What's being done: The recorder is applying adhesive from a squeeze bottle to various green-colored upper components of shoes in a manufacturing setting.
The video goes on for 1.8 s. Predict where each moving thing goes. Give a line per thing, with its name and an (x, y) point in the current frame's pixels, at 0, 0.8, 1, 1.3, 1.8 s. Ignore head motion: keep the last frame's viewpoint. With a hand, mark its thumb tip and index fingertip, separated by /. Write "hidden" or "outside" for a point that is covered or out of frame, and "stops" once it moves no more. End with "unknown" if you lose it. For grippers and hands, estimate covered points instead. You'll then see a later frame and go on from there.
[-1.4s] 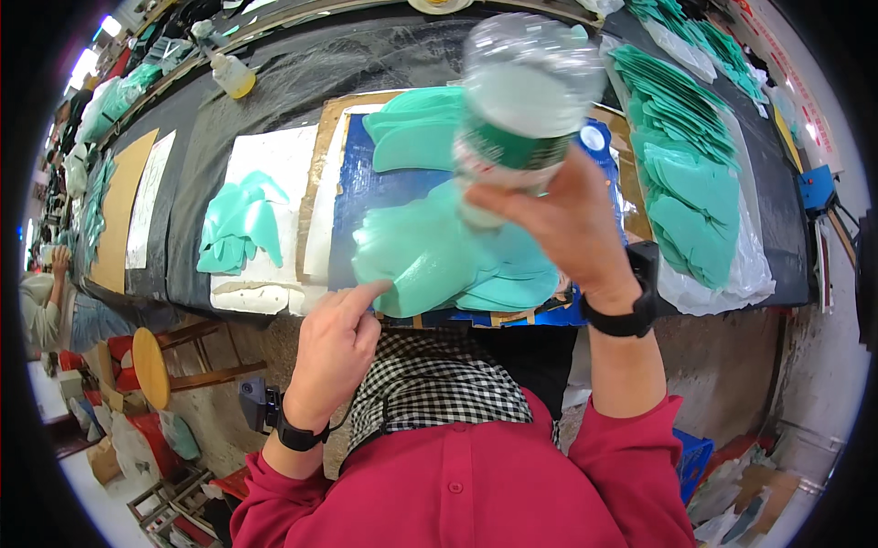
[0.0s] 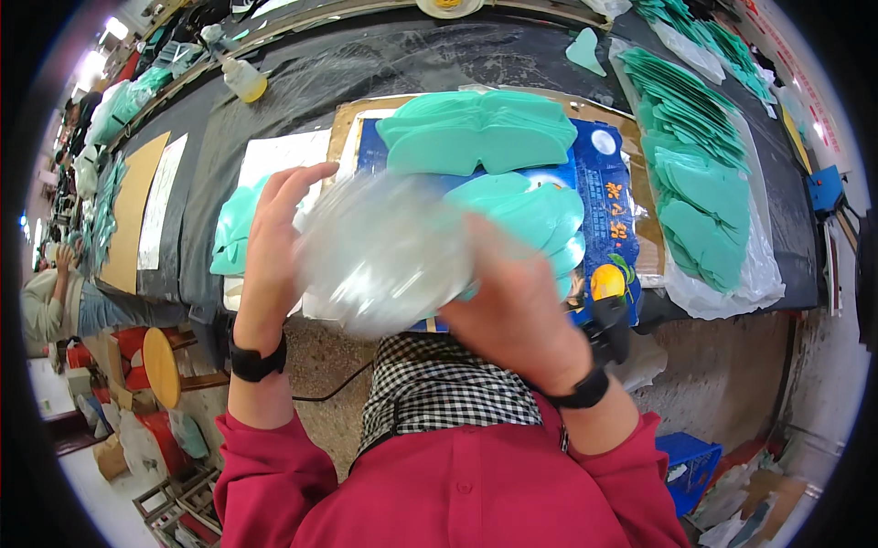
clear plastic glue bottle with green label: (387, 253) (733, 273) (722, 248) (546, 158) (636, 170)
green shoe upper piece: (469, 212) (495, 136) stops
green shoe upper piece: hidden (484, 237) (483, 229) (453, 236) (464, 247)
left hand: (334, 219)/(333, 173) (453, 175)/(434, 90) (471, 277)/(464, 240) (460, 303)/(460, 279) (435, 334)/(443, 290)
right hand: (425, 289)/(426, 217) (733, 278)/(737, 249) (714, 260)/(733, 200) (491, 228)/(509, 182) (575, 211)/(590, 181)

